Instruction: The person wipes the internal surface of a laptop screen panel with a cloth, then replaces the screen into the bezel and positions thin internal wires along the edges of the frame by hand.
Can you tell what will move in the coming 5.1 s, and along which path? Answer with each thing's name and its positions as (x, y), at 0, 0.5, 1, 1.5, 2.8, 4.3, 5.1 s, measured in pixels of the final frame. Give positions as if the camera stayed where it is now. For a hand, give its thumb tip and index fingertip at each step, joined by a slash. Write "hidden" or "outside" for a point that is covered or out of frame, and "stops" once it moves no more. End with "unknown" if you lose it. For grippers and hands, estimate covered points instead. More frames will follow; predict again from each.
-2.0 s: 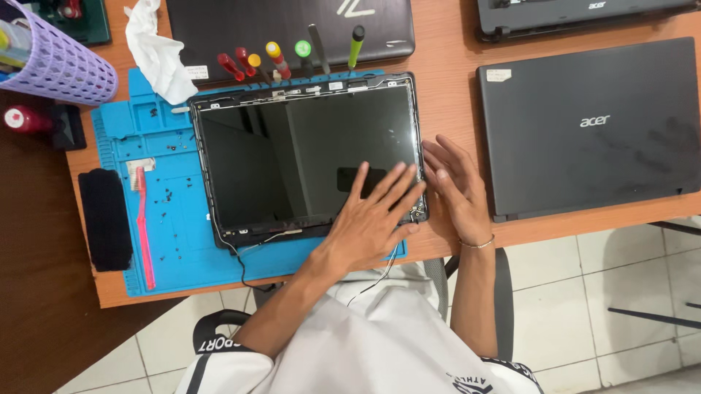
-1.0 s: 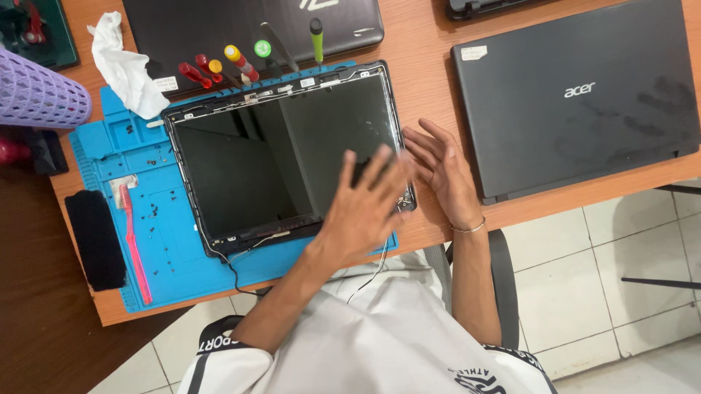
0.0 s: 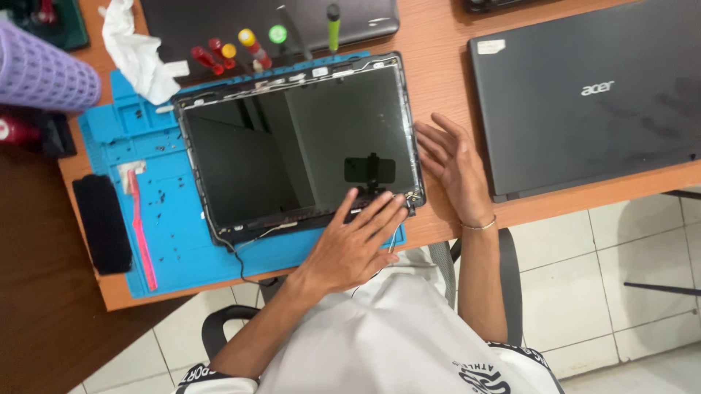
left hand: (402, 261)/(406, 208) (387, 246)/(387, 207) (375, 216)/(363, 166) (359, 245)/(359, 199) (383, 237)/(392, 202) (420, 233)/(419, 203) (388, 144)/(382, 93)
right hand: (465, 139)/(437, 116) (421, 174)/(433, 123) (420, 175)/(431, 125) (420, 175)/(438, 130) (416, 173)/(426, 133) (433, 163)/(428, 133) (441, 159)/(436, 130)

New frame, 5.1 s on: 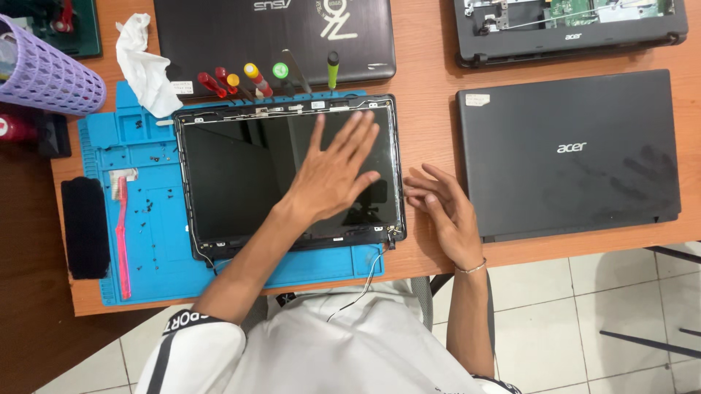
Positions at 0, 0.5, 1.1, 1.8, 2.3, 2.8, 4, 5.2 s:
pink toothbrush: (121, 235) (121, 235) (121, 235) (121, 235) (121, 235) (111, 237) outside outside
left hand: (377, 174)/(375, 126) (388, 203)/(386, 152) (349, 253)/(327, 208) (255, 251)/(218, 218) (199, 250)/(197, 257) (106, 257)/(94, 253) outside (158, 177)/(155, 163)
right hand: (426, 192)/(423, 166) (439, 188)/(438, 164) (375, 211)/(380, 175) (364, 216)/(371, 183) (341, 203)/(343, 197) (243, 221)/(229, 195) outside (261, 165)/(263, 152)

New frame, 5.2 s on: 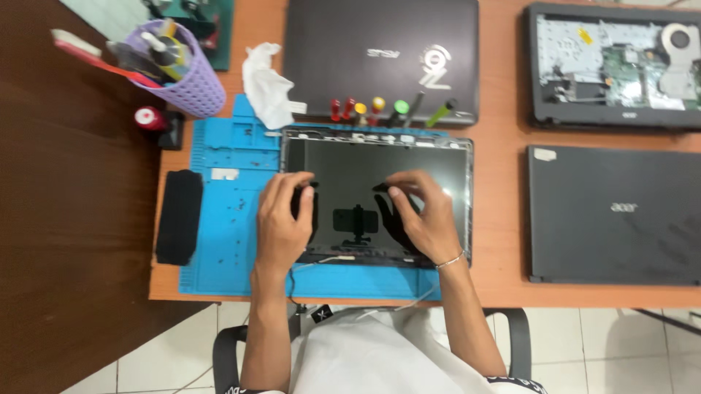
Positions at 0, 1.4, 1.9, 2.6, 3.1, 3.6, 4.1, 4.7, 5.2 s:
metal hinge with long thin bracket: hidden hidden hidden (589, 104) (589, 104) (591, 91) (599, 98) (484, 138) (376, 170)
left hand: (308, 190)/(307, 179) (311, 199)/(304, 184) (463, 168)/(456, 169) (630, 67)/(630, 51) (623, 41)/(612, 27) (629, 31)/(618, 36) (643, 56)/(641, 44) (467, 171)/(463, 148) (315, 227)/(307, 211)
right hand: (392, 189)/(393, 179) (464, 203)/(481, 173) (560, 191)/(565, 177) outside outside outside outside (624, 109)/(622, 95) (453, 146)/(452, 135)

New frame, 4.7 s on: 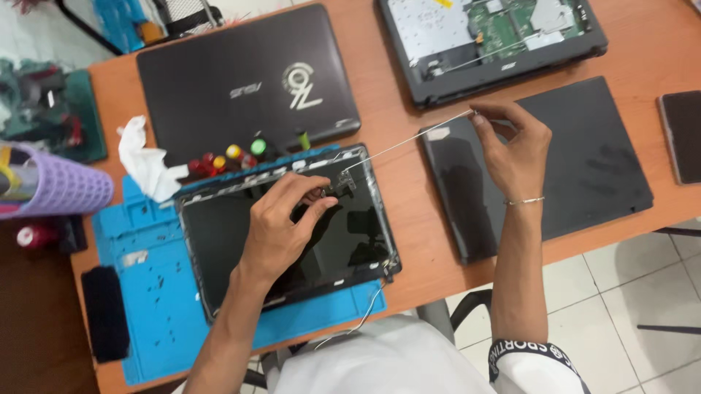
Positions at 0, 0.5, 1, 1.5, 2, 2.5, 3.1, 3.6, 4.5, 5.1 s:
metal hinge with long thin bracket: (403, 142) (303, 193) (246, 245) (238, 235) (230, 235) (229, 235) (228, 236) (223, 239) (182, 248) (168, 249)
left hand: (333, 204)/(325, 184) (217, 270)/(207, 258) (192, 347)/(178, 341) (214, 330)/(209, 323) (219, 320)/(214, 314) (227, 319)/(225, 313) (227, 321)/(223, 314) (226, 321)/(225, 314) (202, 320)/(198, 316) (194, 302)/(215, 279)
right hand: (478, 118)/(476, 104) (339, 172)/(337, 162) (243, 199)/(237, 192) (229, 195)/(219, 177) (229, 263)/(217, 227) (244, 296)/(230, 277) (244, 297)/(236, 290) (242, 295)/(237, 290) (237, 295)/(218, 288) (238, 303)/(226, 294)

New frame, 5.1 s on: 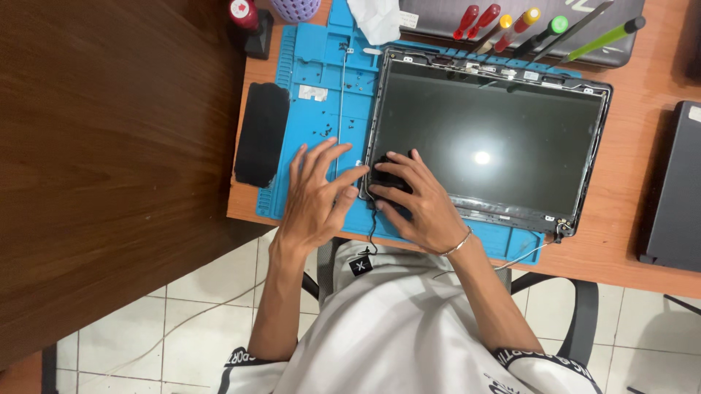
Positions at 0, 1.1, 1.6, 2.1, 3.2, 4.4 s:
left hand: (357, 185)/(364, 171) (352, 172)/(369, 171) (351, 171)/(367, 172) (355, 177)/(366, 177) (357, 174)/(364, 176) (375, 197)/(364, 183)
right hand: (381, 206)/(373, 191) (376, 205)/(379, 200) (379, 201)/(382, 197) (382, 200)/(389, 197) (380, 200)/(385, 197) (377, 203)/(382, 199)

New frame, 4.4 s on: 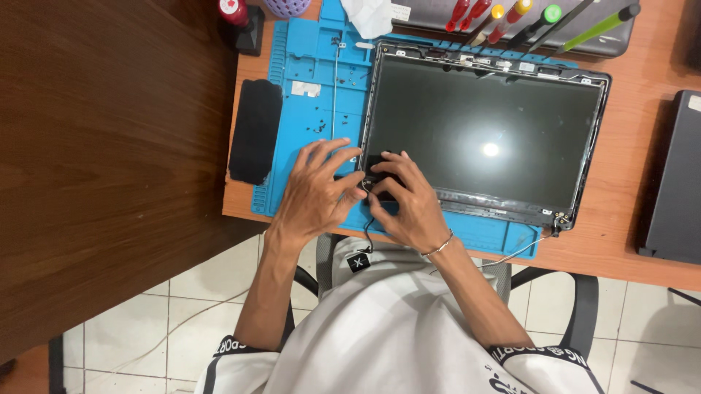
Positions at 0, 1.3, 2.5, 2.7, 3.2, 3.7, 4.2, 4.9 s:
thin black and white antenna wire: (368, 194) (372, 200) (376, 198) (375, 198) (378, 198) (379, 197) (390, 196) (399, 194)
left hand: (370, 192)/(360, 179) (350, 194)/(358, 193) (375, 209)/(363, 193) (376, 213)/(362, 194) (375, 217)/(361, 212) (381, 220)/(375, 208) (388, 217)/(389, 196) (405, 216)/(407, 196)
right hand: (373, 198)/(377, 194) (387, 207)/(384, 198) (394, 201)/(390, 192) (394, 205)/(381, 195) (390, 195)/(390, 187) (431, 204)/(435, 195) (443, 218)/(427, 200) (446, 219)/(429, 199)

